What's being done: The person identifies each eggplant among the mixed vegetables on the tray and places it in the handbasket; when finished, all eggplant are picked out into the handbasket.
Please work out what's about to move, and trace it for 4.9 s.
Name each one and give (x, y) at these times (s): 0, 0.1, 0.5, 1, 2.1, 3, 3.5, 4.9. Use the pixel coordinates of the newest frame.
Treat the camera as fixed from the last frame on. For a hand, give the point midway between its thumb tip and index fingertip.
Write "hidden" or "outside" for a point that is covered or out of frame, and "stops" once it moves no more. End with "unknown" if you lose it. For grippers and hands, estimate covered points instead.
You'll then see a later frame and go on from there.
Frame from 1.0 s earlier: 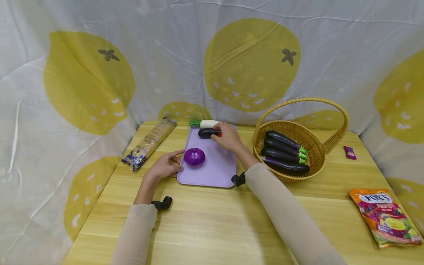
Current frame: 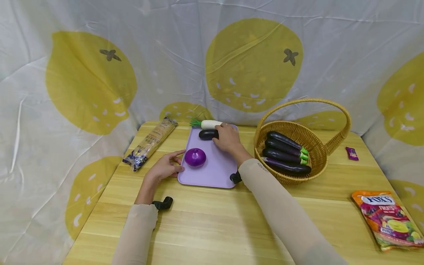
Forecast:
dark purple eggplant: (214, 135) (214, 135) (214, 136) (213, 134) (211, 127) (236, 136) (270, 143) (283, 156)
right hand: (210, 133) (210, 134) (211, 136) (209, 134) (206, 127) (231, 137) (264, 143) (280, 154)

